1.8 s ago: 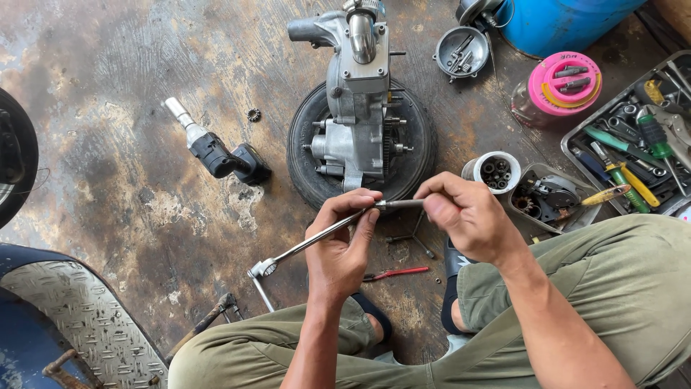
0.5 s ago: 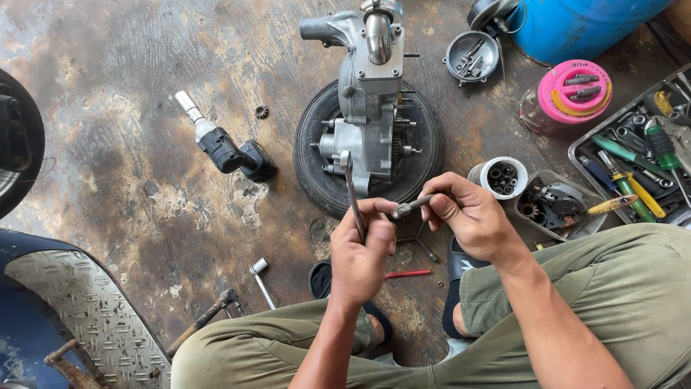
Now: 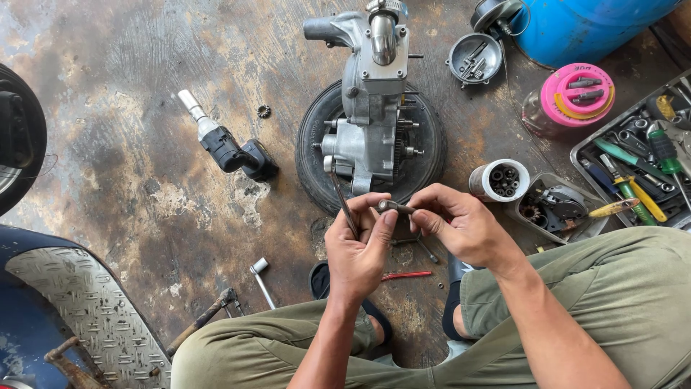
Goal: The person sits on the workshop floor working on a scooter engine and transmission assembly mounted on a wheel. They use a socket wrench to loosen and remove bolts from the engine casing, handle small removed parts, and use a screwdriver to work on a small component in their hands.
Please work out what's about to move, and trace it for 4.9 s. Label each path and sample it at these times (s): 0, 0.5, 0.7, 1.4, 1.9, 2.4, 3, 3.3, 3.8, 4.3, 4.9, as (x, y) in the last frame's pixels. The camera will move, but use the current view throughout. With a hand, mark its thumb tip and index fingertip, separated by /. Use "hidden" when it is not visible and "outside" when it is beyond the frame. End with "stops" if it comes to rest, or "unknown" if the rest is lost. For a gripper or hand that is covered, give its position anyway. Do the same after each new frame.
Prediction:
steel combination wrench: (342, 199) (341, 196) (349, 195) (336, 190) (339, 196) (338, 191) (343, 187) (366, 200) (359, 237) (368, 227) (361, 228)
dark steel bolt: (403, 207) (395, 211) (397, 211) (395, 201) (395, 208) (399, 205) (396, 208) (419, 218) (416, 220) (414, 213) (410, 196)
small silver sleeve nut: (385, 205) (374, 206) (376, 206) (378, 196) (377, 202) (381, 199) (379, 196) (404, 215) (401, 218) (400, 211) (394, 182)
left hand: (393, 216)/(386, 198) (387, 211)/(385, 192) (387, 210)/(388, 190) (383, 204)/(372, 184) (379, 207)/(373, 182) (379, 207)/(376, 182) (386, 201)/(378, 180) (376, 213)/(384, 219) (357, 253)/(355, 243) (373, 235)/(372, 221) (408, 191)/(415, 180)
right hand: (416, 215)/(407, 212) (408, 223)/(402, 217) (408, 218)/(402, 220) (406, 213)/(403, 210) (410, 214)/(402, 219) (414, 209)/(407, 220) (407, 218)/(404, 222) (434, 216)/(434, 220) (430, 220)/(431, 223) (429, 214)/(430, 215) (415, 211)/(419, 207)

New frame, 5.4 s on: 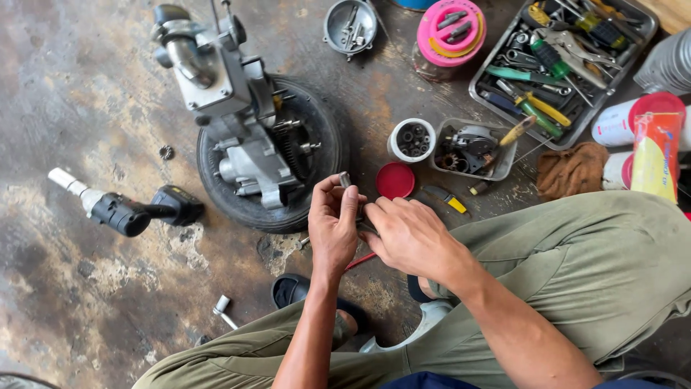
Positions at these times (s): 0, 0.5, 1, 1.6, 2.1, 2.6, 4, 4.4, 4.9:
dark steel bolt: (361, 221) hidden hidden hidden (343, 239) (240, 333) outside (161, 371) (170, 359)
small silver sleeve nut: (345, 179) (408, 166) hidden hidden (354, 226) (247, 316) (159, 378) (167, 354) (179, 343)
long screwdriver with black and yellow handle: (501, 174) (501, 174) (501, 174) (548, 157) (588, 103) (415, 240) (185, 278) (188, 267) (199, 280)
left hand: (354, 189)/(347, 175) (406, 173)/(409, 166) (526, 166)/(524, 155) (519, 162)/(518, 150) (360, 241)/(357, 215) (256, 335)/(243, 309) (169, 383)/(156, 374) (177, 359)/(159, 352) (193, 347)/(160, 342)
right hand: (365, 235)/(373, 220) (514, 232)/(509, 195) (541, 180)/(533, 161) (586, 137)/(586, 145) (535, 178)/(515, 180) (357, 299)/(350, 284) (168, 340)/(163, 319) (169, 329)/(165, 307) (187, 337)/(195, 337)

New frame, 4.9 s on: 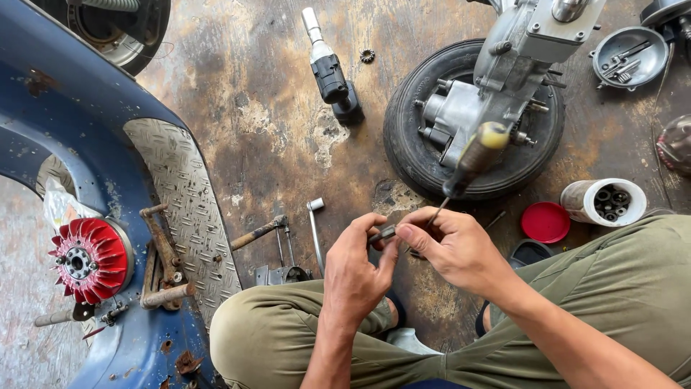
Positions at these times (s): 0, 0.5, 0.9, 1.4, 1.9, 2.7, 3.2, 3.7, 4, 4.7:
dark steel bolt: (376, 237) (380, 235) (381, 237) (377, 237) (368, 233) (367, 240) (340, 231) (365, 246) (365, 245) (361, 251)
small silver sleeve nut: (390, 230) (398, 226) (405, 223) (404, 223) (399, 229) (393, 246) (392, 239) (390, 234) (389, 230) (382, 234)
long screwdriver with black and yellow handle: (449, 197) (465, 191) (473, 183) (475, 184) (469, 191) (450, 207) (465, 212) (471, 252) (464, 280) (547, 240)
left hand: (397, 243)/(382, 218) (391, 246)/(384, 213) (389, 246)/(384, 229) (385, 240)/(380, 216) (362, 233)/(366, 231) (382, 250)/(361, 232) (353, 239)/(356, 218) (392, 246)/(383, 230) (390, 244)/(387, 231) (385, 240)/(378, 228)
right hand: (404, 233)/(398, 236) (412, 230)/(404, 225) (418, 227)/(409, 220) (419, 227)/(408, 218) (408, 240)/(399, 229) (404, 252)/(390, 245) (405, 248)/(390, 239) (401, 244)/(387, 226) (408, 243)/(387, 225) (448, 249)/(467, 234)

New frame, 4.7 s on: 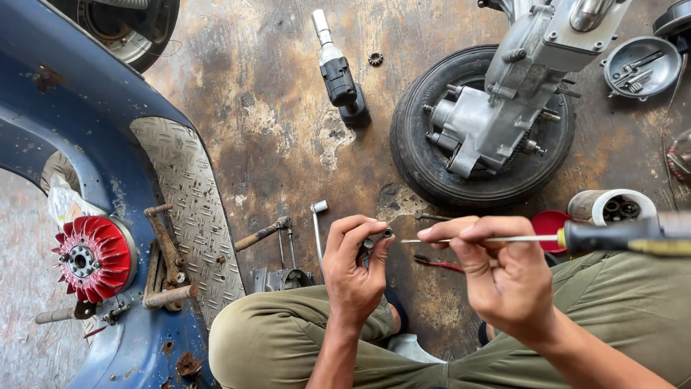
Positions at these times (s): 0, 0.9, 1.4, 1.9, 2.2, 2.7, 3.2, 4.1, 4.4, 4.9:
dark steel bolt: (366, 249) (372, 253) (371, 250) (371, 252) (374, 253) (363, 213) (361, 211) (357, 208) (360, 207) (365, 205)
small silver sleeve nut: (388, 232) (391, 236) (389, 237) (389, 237) (391, 236) (380, 200) (378, 205) (374, 199) (368, 197) (379, 197)
long screwdriver with black and yellow handle: (561, 238) (481, 271) (504, 280) (478, 270) (464, 263) (403, 180) (387, 188) (418, 163) (422, 162) (408, 168)
left hand: (390, 238)/(383, 226) (392, 234)/(388, 228) (389, 235)/(385, 228) (393, 235)/(388, 228) (391, 235)/(389, 229) (381, 203)/(376, 199) (382, 209)/(378, 204) (372, 202)/(370, 192) (362, 196)/(364, 190) (388, 202)/(379, 196)
right hand: (455, 248)/(474, 233) (415, 248)/(414, 243) (419, 252)/(420, 245) (411, 250)/(411, 243) (405, 244)/(408, 239) (386, 192)/(385, 194) (376, 201)/(380, 203) (393, 181)/(394, 182) (394, 180)/(394, 179) (385, 184)/(385, 184)

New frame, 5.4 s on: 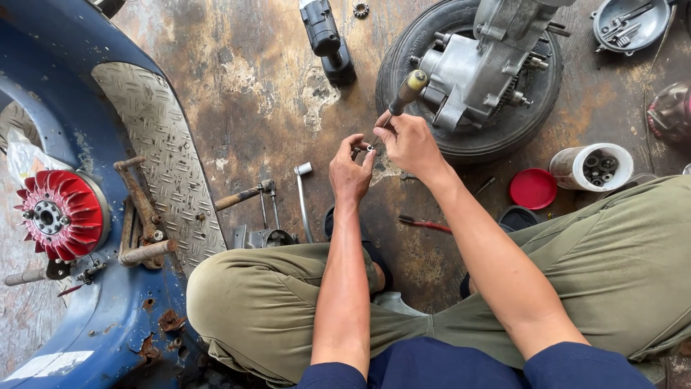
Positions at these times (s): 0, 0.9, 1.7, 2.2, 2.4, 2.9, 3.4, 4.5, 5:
long screwdriver with black and yellow handle: (394, 110) (396, 110) (382, 140) (387, 127) (387, 123) (378, 133) (384, 127) stops
right hand: (378, 130)/(377, 130) (377, 126)/(377, 126) (367, 142)/(371, 143) (373, 138)/(376, 139) (374, 141)/(378, 144) (372, 145)/(380, 147) (372, 142)/(378, 141) stops

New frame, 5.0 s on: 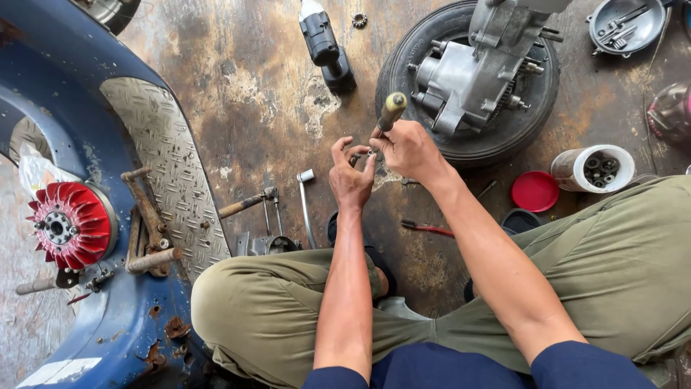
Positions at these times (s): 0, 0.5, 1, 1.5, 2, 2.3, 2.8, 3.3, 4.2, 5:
long screwdriver with black and yellow handle: (383, 126) (380, 127) (380, 130) (382, 128) (376, 130) (384, 121) (391, 115) (383, 126) (387, 129) (385, 141)
left hand: (373, 157)/(350, 138) (373, 155)/(351, 136) (372, 152)/(351, 133) (372, 153)/(353, 135) (375, 156)/(359, 142) (375, 156)/(361, 143) (370, 155)/(365, 145) (367, 154)/(360, 145) (367, 150)/(358, 140) (367, 148)/(353, 134)

